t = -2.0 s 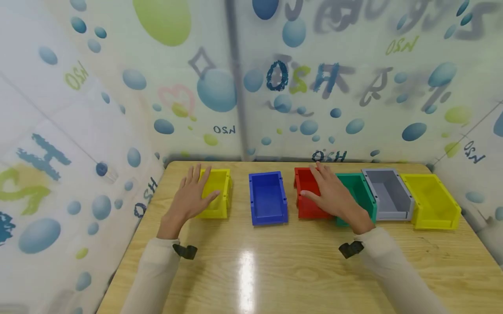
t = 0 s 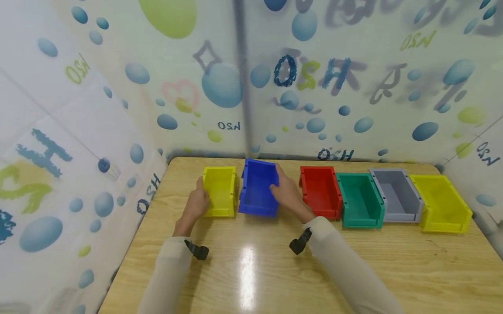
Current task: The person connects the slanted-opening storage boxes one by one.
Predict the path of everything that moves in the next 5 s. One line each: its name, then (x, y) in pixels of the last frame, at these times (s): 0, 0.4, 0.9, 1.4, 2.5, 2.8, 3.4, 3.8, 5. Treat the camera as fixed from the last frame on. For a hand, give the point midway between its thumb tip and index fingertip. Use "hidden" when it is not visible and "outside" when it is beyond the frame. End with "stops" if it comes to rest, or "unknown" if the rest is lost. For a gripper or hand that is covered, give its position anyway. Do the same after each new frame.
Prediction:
right hand: (270, 172) (264, 171) (265, 170) (264, 170) (262, 167) (261, 168) (247, 161) (239, 166) (232, 171)

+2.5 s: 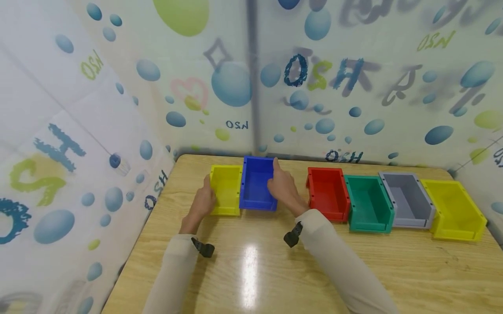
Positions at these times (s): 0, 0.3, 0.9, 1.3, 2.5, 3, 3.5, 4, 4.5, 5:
right hand: (270, 167) (268, 168) (254, 161) (246, 165) (239, 170) (240, 172) (241, 175) (241, 176) (250, 179) (311, 170)

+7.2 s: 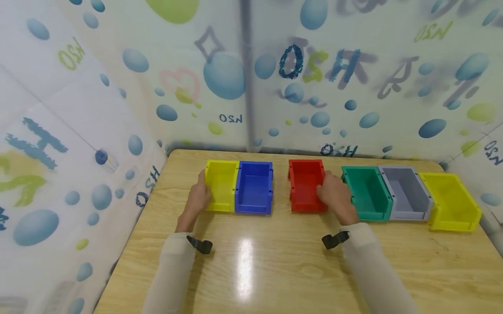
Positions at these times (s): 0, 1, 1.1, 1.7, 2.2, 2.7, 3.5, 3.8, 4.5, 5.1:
red storage box: (307, 185) (297, 181) (296, 181) (293, 181) stops
right hand: (319, 180) (310, 170) (308, 171) (306, 171) (303, 169) (302, 170) (301, 166) (286, 160) (272, 164) (272, 166)

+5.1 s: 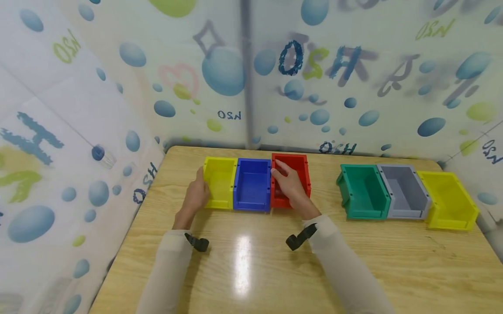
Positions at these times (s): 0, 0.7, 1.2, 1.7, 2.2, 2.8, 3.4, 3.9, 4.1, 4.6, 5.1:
right hand: (270, 164) (271, 165) (270, 165) (271, 166) (270, 166) (270, 168) (270, 169) (270, 170) (270, 171) (281, 173) (354, 168)

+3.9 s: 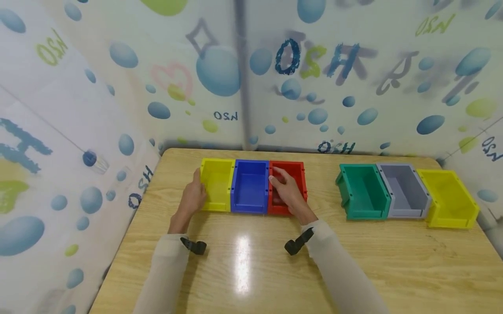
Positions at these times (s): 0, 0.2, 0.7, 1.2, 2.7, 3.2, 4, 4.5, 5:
green storage box: (364, 191) (364, 191) (364, 191) (362, 192) (349, 189) (333, 183) (329, 182) stops
right hand: (268, 172) (268, 172) (279, 175) (354, 168) (362, 172) (347, 165) (342, 164) stops

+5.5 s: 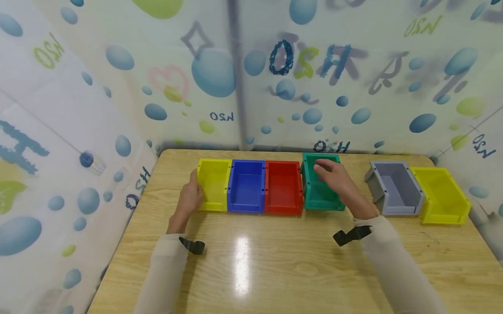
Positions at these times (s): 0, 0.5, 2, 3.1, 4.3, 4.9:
right hand: (312, 162) (305, 162) (301, 165) (300, 168) (303, 171) (341, 160)

